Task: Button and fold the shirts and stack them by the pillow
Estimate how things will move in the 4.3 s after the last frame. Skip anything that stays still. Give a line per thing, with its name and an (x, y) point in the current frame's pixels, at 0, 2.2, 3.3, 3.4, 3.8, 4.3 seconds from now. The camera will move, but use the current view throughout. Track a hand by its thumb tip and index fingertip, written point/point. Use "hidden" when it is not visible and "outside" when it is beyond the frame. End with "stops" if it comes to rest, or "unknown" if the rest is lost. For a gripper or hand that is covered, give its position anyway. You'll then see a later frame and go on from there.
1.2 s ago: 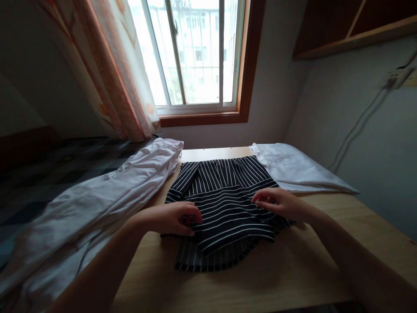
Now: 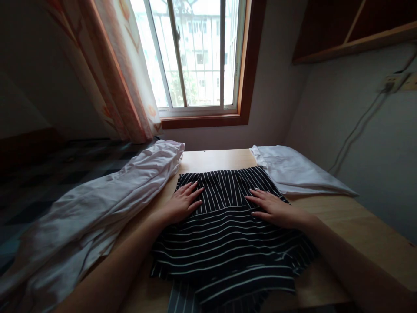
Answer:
left hand: (201, 203)/(202, 190) (195, 170)/(187, 174) (189, 169)/(188, 166) (186, 168)/(187, 164) (202, 182)/(199, 174) (200, 180)/(195, 174)
right hand: (252, 216)/(245, 198) (264, 171)/(268, 171) (245, 177)/(244, 171) (242, 180)/(242, 173) (242, 181)/(246, 173) (250, 179)/(254, 174)

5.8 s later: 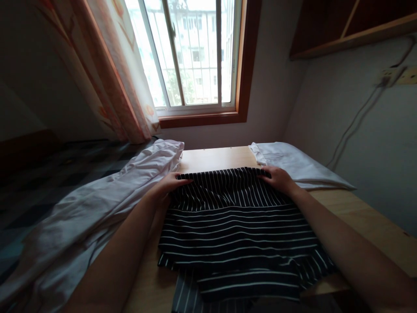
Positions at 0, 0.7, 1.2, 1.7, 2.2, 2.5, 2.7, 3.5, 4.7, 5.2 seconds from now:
black and white striped shirt: (236, 229) (236, 228) (238, 230) (240, 233) (244, 232) (245, 231) (259, 239) (317, 223) (292, 159) (293, 162)
left hand: (194, 183)/(189, 181) (190, 174)/(183, 170) unknown
right hand: (259, 176)/(257, 172) (259, 174)/(260, 172) (260, 173)/(262, 173) (260, 174)/(262, 174) (260, 173)/(261, 174) (264, 174)/(262, 173) (276, 182)/(272, 183) (351, 170)/(345, 166) (323, 158)/(330, 156) (328, 167)/(331, 166)

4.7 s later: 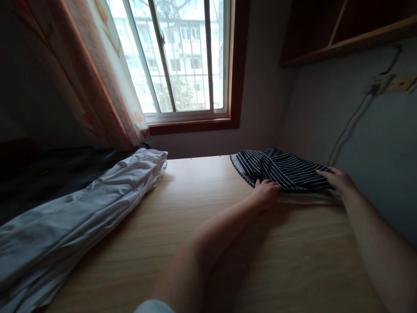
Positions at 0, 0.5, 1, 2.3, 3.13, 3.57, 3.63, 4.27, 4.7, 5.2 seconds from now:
black and white striped shirt: (283, 171) (284, 175) (285, 179) (281, 199) stops
white collared shirt: (75, 217) (75, 217) (75, 217) (22, 243) (93, 258) (87, 274) (85, 276) (110, 260) (139, 255) (215, 292)
left hand: (280, 192)/(282, 190) (280, 201)/(284, 194) (258, 213)/(263, 201) (127, 171)/(129, 169) (206, 303)/(222, 302) outside outside (163, 213)/(168, 209) (182, 213)/(186, 215) (230, 223)/(235, 232)
right hand: (316, 170)/(324, 167) (322, 180)/(325, 178) (282, 187)/(284, 180) (218, 223)/(216, 213) (230, 209)/(226, 210) (223, 224)/(217, 223) (221, 227)/(218, 226) (235, 194)/(237, 195) (252, 180)/(252, 183) (254, 182)/(255, 171)

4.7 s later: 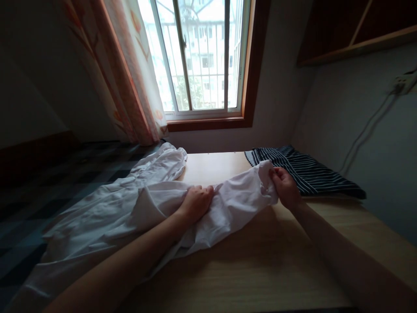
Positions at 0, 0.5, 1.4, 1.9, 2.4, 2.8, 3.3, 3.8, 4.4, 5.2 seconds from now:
white collared shirt: (182, 217) (243, 243) (220, 248) (212, 243) (229, 251) (227, 250) (230, 246) (231, 246) (231, 240) (226, 241)
left hand: (207, 194)/(209, 197) (250, 201)/(254, 210) (181, 177)/(181, 182) (179, 174)/(171, 176) (178, 208)/(171, 206) (183, 189)/(181, 192) (216, 176)/(207, 184) unknown
right hand: (269, 169)/(268, 172) (271, 170)/(272, 162) (253, 188)/(253, 181) (259, 201)/(260, 201) (286, 170)/(285, 168) (261, 183)/(259, 178) (257, 187)/(252, 176) (264, 179)/(266, 184) (265, 178)/(262, 175) (272, 175)/(266, 170)

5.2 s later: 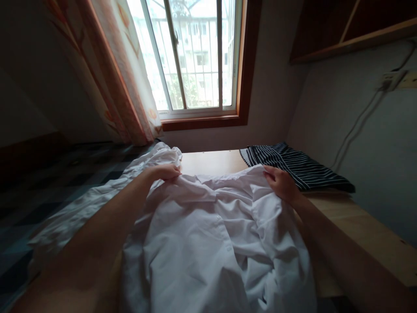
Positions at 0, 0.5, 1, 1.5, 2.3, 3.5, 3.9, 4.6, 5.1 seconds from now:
left hand: (183, 179)/(179, 180) (172, 189)/(172, 190) unknown
right hand: (266, 173)/(260, 167) (269, 173)/(263, 166) (276, 171)/(270, 164) (272, 168)/(268, 162) (263, 174)/(264, 177) (257, 169)/(254, 170) (219, 187)/(217, 191) (217, 204)/(217, 202) (240, 199)/(252, 206)

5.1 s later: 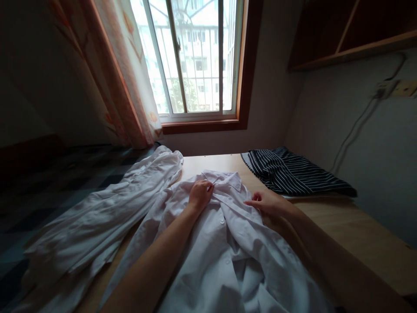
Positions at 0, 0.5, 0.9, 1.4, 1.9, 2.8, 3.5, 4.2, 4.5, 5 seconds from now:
white collared shirt: (218, 243) (221, 243) (219, 241) (216, 240) (215, 241) (217, 245) (218, 245) (226, 255) (224, 254) (223, 246)
left hand: (213, 187)/(215, 189) (211, 191)/(216, 191) (211, 191)/(214, 192) (204, 187)/(206, 187) (205, 187)/(206, 187) (204, 187)/(207, 187) (222, 199)/(225, 189) (238, 229)/(234, 209) (236, 221)/(233, 200) (229, 206)/(229, 195)
right hand: (245, 204)/(257, 211) (262, 178)/(259, 182) (267, 180)/(266, 181) (258, 200)/(259, 203) (270, 190)/(275, 198) (241, 210)/(233, 214) (269, 188)/(260, 186) (270, 189)/(264, 189) (254, 195)/(247, 193) (244, 197)/(242, 188)

